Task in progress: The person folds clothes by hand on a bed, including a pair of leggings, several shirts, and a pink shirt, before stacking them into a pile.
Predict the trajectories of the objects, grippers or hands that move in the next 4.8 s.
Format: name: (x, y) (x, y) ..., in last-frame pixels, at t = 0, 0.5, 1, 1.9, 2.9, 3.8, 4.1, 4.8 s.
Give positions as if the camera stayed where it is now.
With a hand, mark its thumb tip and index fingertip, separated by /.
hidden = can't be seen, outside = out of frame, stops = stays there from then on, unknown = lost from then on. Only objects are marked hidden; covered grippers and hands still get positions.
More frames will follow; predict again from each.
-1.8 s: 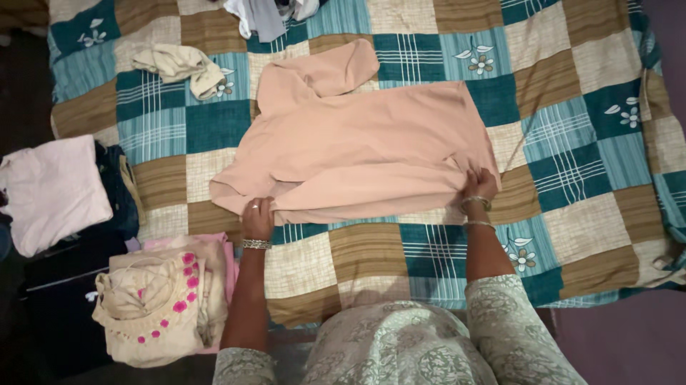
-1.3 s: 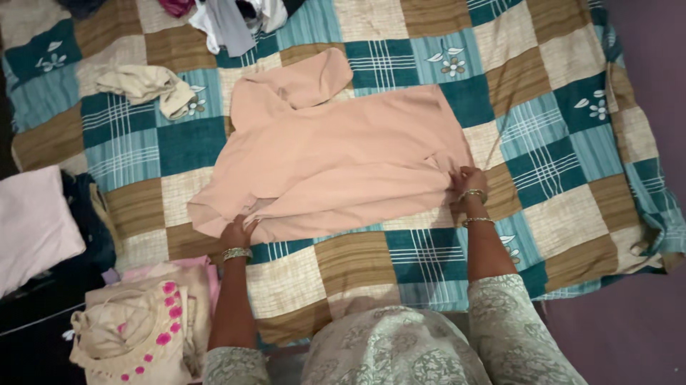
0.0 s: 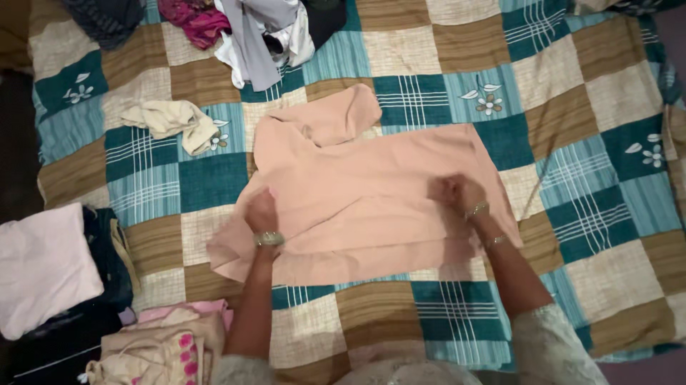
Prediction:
peach pink hooded shirt: (364, 198) (358, 205) (363, 227) (353, 234) (363, 239) (359, 253) stops
left hand: (276, 198)/(266, 192) (279, 155)/(267, 158) (292, 238)/(287, 242) (289, 223)/(279, 226) (336, 254)/(331, 249) (336, 265)/(329, 240) (354, 271)/(337, 252) (362, 267)/(365, 262)
right hand: (445, 187)/(444, 183) (458, 147)/(453, 142) (447, 197)/(449, 193) (334, 232)/(329, 230) (352, 242)/(353, 236) (349, 262)/(349, 261) (371, 246)/(373, 255) (400, 232)/(396, 246)

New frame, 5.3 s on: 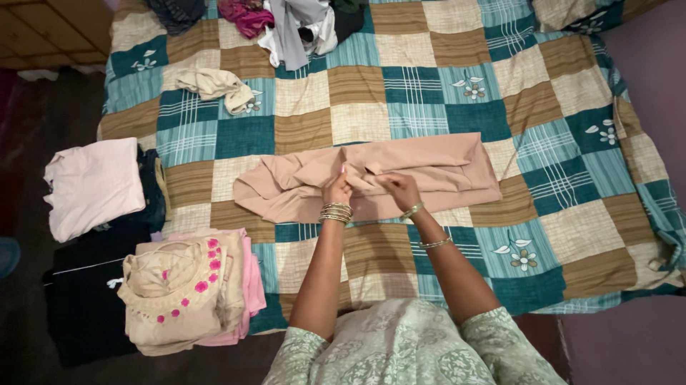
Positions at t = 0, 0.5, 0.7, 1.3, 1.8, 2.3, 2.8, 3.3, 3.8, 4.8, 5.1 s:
peach pink hooded shirt: (369, 178) (369, 178) (368, 175) (368, 174) (365, 169) (368, 170) (369, 168) (372, 168) (367, 169) (342, 174) (338, 170)
left hand: (345, 168)/(346, 174) (352, 169)/(354, 167) (357, 174)/(361, 175) (296, 163)/(302, 179) (292, 168)/(295, 177) (293, 164)/(293, 173) (357, 156)/(348, 139) (336, 167)/(318, 151) (419, 175)/(403, 156) (342, 171)/(332, 167) (340, 169)/(328, 155)
right hand: (378, 183)/(379, 182) (392, 175)/(385, 180) (396, 166)/(399, 175) (470, 195)/(473, 191) (473, 138)/(476, 151) (485, 122)/(486, 129) (380, 160)/(385, 148) (447, 150)/(482, 140) (458, 148)/(469, 146) (390, 166)/(404, 159) (388, 166)/(393, 170)

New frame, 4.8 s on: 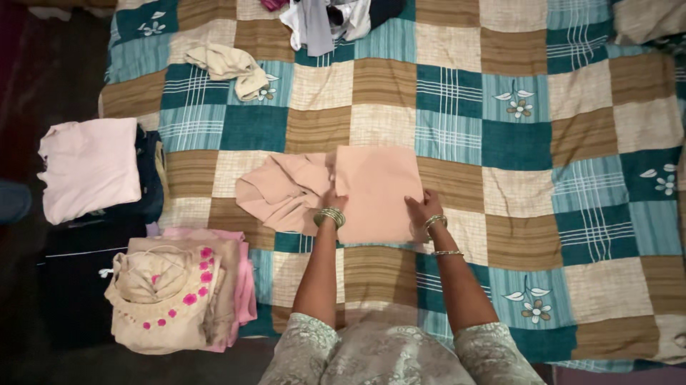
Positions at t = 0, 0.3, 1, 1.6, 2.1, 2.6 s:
peach pink hooded shirt: (354, 195) (350, 193) (323, 189) (223, 188) outside (68, 277)
left hand: (355, 192)/(344, 184) (352, 193)/(341, 175) (262, 211)/(278, 206) (195, 221)/(197, 210) outside (47, 313)/(52, 306)
right hand: (408, 196)/(425, 188) (405, 198)/(410, 198) (350, 201)/(370, 197) (261, 204)/(260, 184) (52, 319)/(52, 283) (123, 287)/(127, 264)

